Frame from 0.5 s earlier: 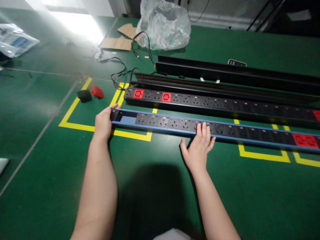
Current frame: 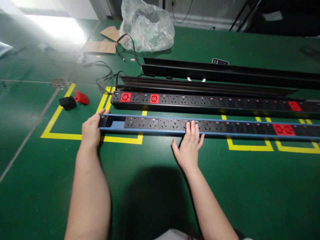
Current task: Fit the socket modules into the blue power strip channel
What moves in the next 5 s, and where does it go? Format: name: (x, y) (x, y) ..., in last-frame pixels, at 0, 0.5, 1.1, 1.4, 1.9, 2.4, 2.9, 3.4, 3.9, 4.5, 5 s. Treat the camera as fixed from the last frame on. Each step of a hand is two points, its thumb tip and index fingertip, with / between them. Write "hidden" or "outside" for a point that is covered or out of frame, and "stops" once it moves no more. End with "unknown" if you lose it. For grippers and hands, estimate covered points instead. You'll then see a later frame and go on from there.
black socket module: (106, 121) (110, 121) (109, 121) (110, 121) (111, 122) (114, 122) (115, 123) (118, 122) (119, 122) (120, 122) (115, 122)

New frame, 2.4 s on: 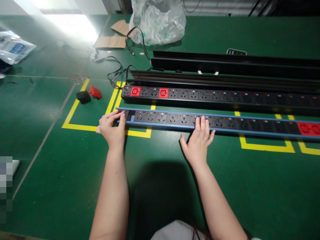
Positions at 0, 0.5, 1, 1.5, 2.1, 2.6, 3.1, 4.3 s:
black socket module: (124, 115) (125, 116) (128, 116) (129, 115) (130, 116) (126, 115) (137, 115) (137, 115)
red socket module: (95, 92) (95, 92) (95, 92) (95, 92) (95, 92) (95, 92) (95, 92) (106, 115)
left hand: (123, 115)/(121, 113) (124, 114)/(123, 115) (129, 115)/(128, 115) (129, 116)/(127, 112) (128, 116)/(126, 115) (123, 114)/(122, 112) (102, 88)/(85, 86) (126, 118)/(121, 116)

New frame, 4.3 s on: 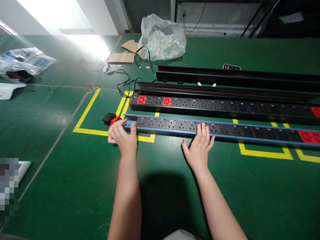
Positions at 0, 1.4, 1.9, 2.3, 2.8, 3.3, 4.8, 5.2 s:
left hand: (133, 124)/(128, 121) (116, 123)/(115, 118) (114, 123)/(110, 121) unknown

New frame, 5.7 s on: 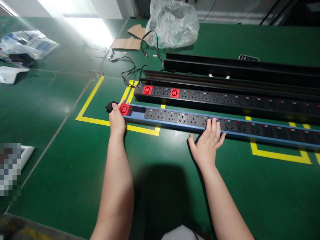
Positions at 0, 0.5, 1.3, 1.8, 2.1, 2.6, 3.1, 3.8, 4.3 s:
red socket module: (125, 109) (125, 109) (131, 110) (131, 110) (132, 110) (132, 110) (134, 110) (136, 110) (139, 111)
left hand: (112, 102)/(125, 101) (113, 102)/(125, 101) (114, 115)/(118, 110) (138, 115)/(136, 109) (138, 115)/(136, 109) (137, 115)/(136, 109) (138, 115)/(138, 110) (138, 115)/(141, 111) (137, 115)/(142, 111)

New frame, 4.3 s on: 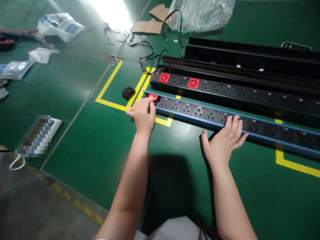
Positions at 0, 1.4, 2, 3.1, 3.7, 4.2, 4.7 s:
black socket module: (129, 93) (129, 93) (129, 93) (126, 85) (123, 88) (130, 93) (135, 94)
left hand: (151, 103)/(156, 100) (152, 103)/(153, 102) (126, 95)/(116, 90) (126, 85)/(121, 81) (114, 83)/(122, 82) (118, 83)/(130, 87) (120, 82)/(135, 89)

